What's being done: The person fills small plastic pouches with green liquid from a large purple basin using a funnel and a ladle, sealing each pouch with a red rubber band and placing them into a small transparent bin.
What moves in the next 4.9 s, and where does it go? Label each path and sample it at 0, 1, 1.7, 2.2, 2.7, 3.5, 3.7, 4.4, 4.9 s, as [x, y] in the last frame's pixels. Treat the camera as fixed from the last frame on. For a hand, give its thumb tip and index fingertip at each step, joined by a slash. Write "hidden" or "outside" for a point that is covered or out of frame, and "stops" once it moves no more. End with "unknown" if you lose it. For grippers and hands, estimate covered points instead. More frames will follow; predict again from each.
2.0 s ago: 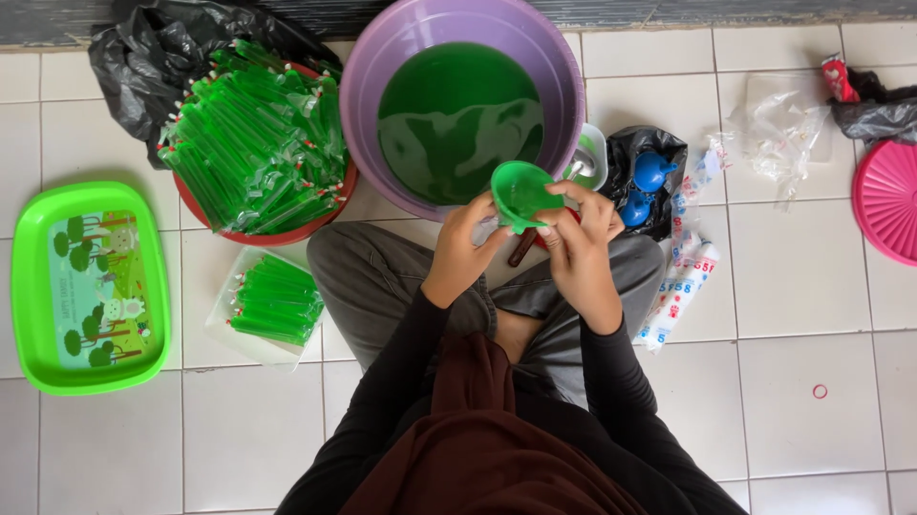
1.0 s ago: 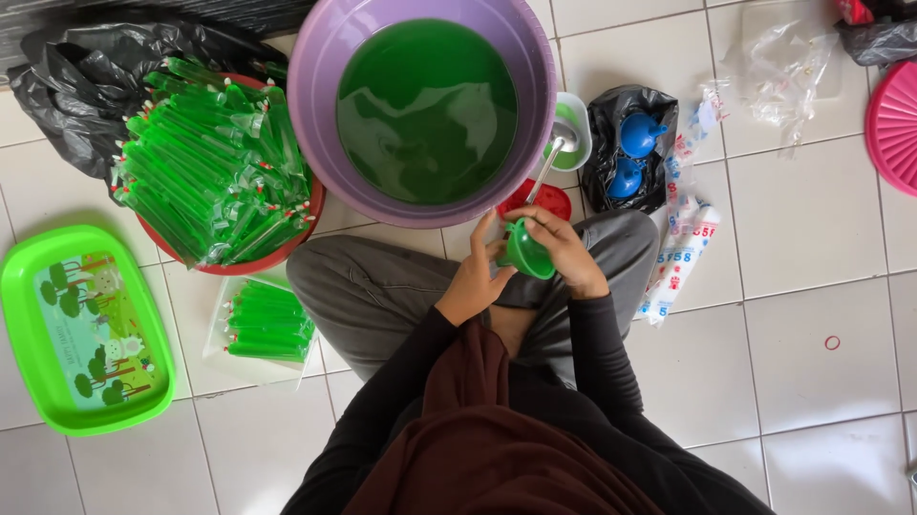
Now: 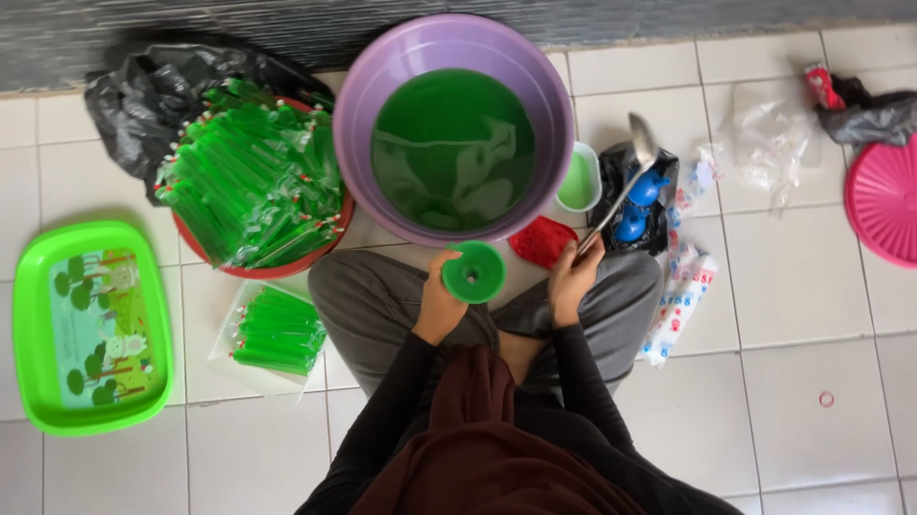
green plastic funnel: [473, 272] [423, 243] [439, 190] [415, 194] [420, 198] [460, 177] [455, 181] [450, 182] [448, 178]
metal ladle with brown handle: [613, 205] [506, 163] [516, 198] [522, 158] [514, 186] [529, 195] [532, 196] [544, 174] [545, 169]
narrow clear plastic pouch: hidden hidden [454, 241] [430, 245] [433, 251] [462, 228] [460, 235] [452, 248] [450, 247]
left hand: [475, 276]/[454, 248] [431, 258]/[404, 221] [450, 208]/[405, 170] [428, 206]/[386, 165] [435, 214]/[394, 177] [477, 198]/[438, 153] [473, 200]/[434, 154] [470, 200]/[427, 147] [465, 204]/[428, 151]
right hand: [572, 240]/[595, 232] [535, 169]/[533, 178] [564, 260]/[556, 225] [527, 196]/[535, 172] [530, 189]/[527, 199] [569, 218]/[550, 210] [570, 218]/[552, 208] [588, 205]/[567, 194] [591, 205]/[572, 190]

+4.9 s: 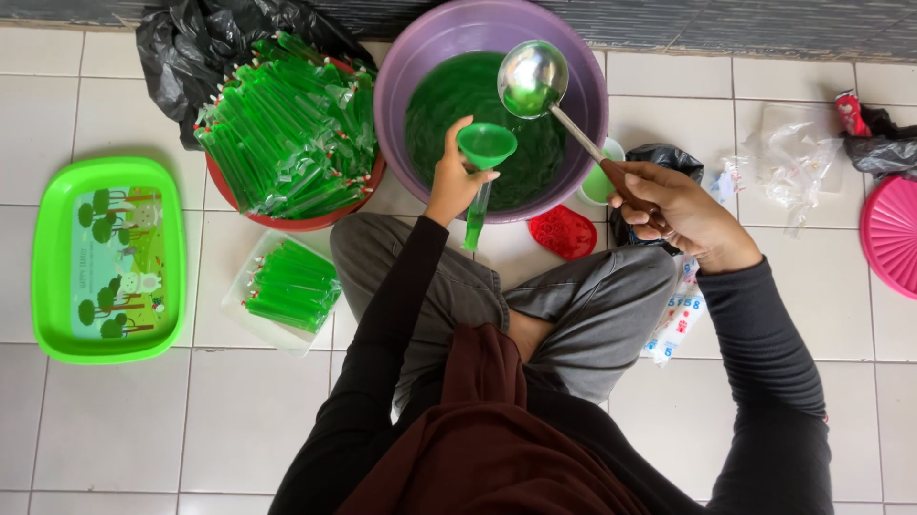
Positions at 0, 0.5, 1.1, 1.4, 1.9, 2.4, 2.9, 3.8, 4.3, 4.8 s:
green plastic funnel: [486, 145] [492, 134] [491, 134] [485, 136] [528, 173] [583, 191] [600, 180] [624, 188] stops
metal ladle with brown handle: [585, 142] [579, 142] [586, 140] [565, 171] [565, 171] [597, 210] [572, 217] stops
narrow clear plastic pouch: [476, 216] [479, 210] [479, 210] [481, 209] [501, 216] hidden hidden [589, 189] [550, 179] [553, 237]
left hand: [496, 176]/[468, 118] [501, 164]/[474, 105] [502, 164]/[473, 103] [500, 168]/[468, 106] [536, 184]/[524, 130] [588, 195]/[580, 143] [597, 194]/[581, 135] [596, 176]/[601, 121] [556, 201]/[561, 145] [560, 213]/[562, 217]
right hand: [628, 177]/[608, 165] [625, 190]/[611, 169] [631, 178]/[613, 163] [586, 201]/[580, 190] [573, 223]/[581, 199] [590, 231]/[592, 226] [614, 201]/[620, 197] [594, 183]/[592, 163] [556, 189]/[549, 193] [551, 192]/[549, 198]

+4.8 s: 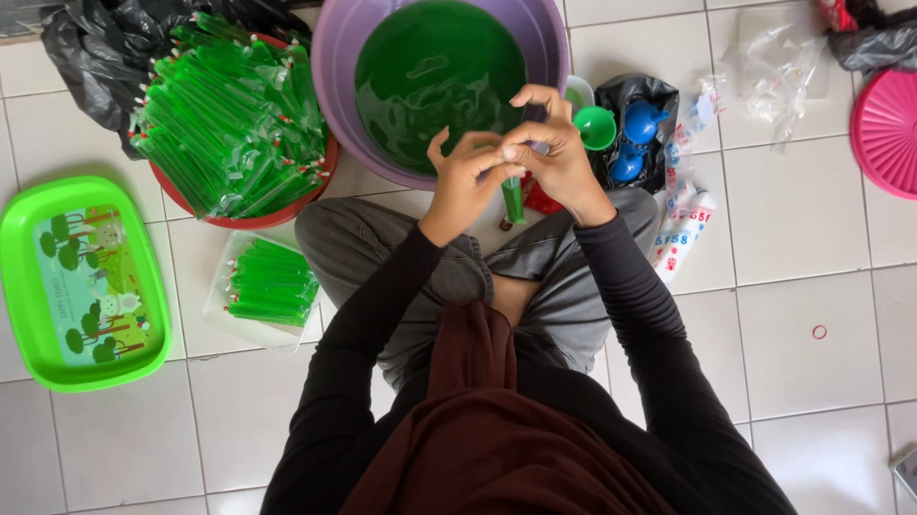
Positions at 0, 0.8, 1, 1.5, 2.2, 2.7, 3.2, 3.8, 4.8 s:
narrow clear plastic pouch: [513, 195] [513, 185] [505, 184] [492, 219] [487, 217] [499, 129] [559, 192] [522, 257] [473, 151]
red rubber band: hidden hidden hidden [504, 199] [514, 166] [535, 124] [542, 127] hidden [482, 144]
left hand: [518, 167]/[520, 171] [526, 186]/[520, 196] [515, 183]/[509, 189] [497, 201]/[499, 205] [500, 190]/[500, 188] [535, 82]/[528, 100] [526, 125]/[526, 141] [589, 222]/[570, 223] [471, 149]/[469, 148]
right hand: [502, 146]/[501, 153] [548, 170]/[550, 172] [546, 176]/[552, 176] [509, 197]/[515, 196] [558, 142]/[555, 140] [587, 214]/[587, 192] [667, 76]/[654, 75] [526, 169]/[516, 177] [458, 190]/[478, 163]

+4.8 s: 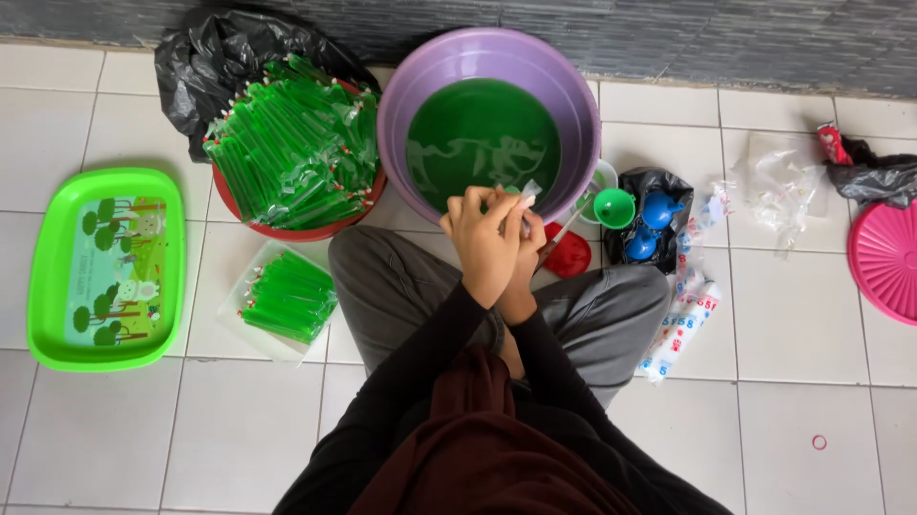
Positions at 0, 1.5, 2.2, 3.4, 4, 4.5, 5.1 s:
narrow clear plastic pouch: [516, 207] [499, 211] [499, 226] [515, 218] [515, 229] [420, 253] [281, 297]
red rubber band: [524, 203] [505, 198] [509, 218] [525, 203] [520, 216] [400, 225] [241, 278]
left hand: [518, 203]/[517, 202] [502, 196]/[502, 197] [514, 219]/[516, 191] [511, 209]/[514, 196] [507, 222]/[486, 179] [395, 242]/[368, 217] [303, 311]/[288, 300]
right hand: [492, 241]/[515, 220] [513, 212]/[505, 196] [508, 216]/[509, 214] [527, 197]/[537, 171] [540, 203]/[560, 177] [428, 284]/[423, 260] [307, 316]/[297, 300]

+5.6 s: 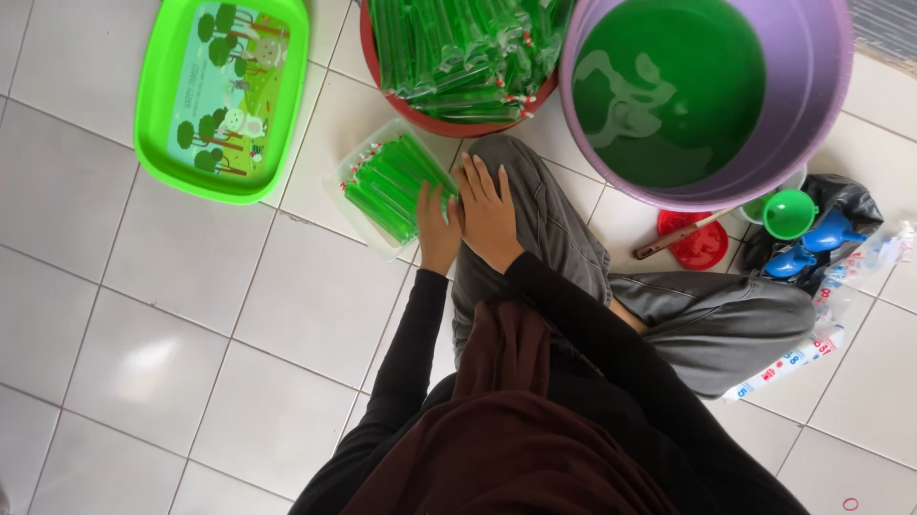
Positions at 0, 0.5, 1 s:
left hand: [450, 195]/[441, 183] [442, 233]/[431, 220] [323, 233]/[312, 238]
right hand: [452, 192]/[456, 163] [479, 238]/[487, 204] [442, 230]/[435, 214]

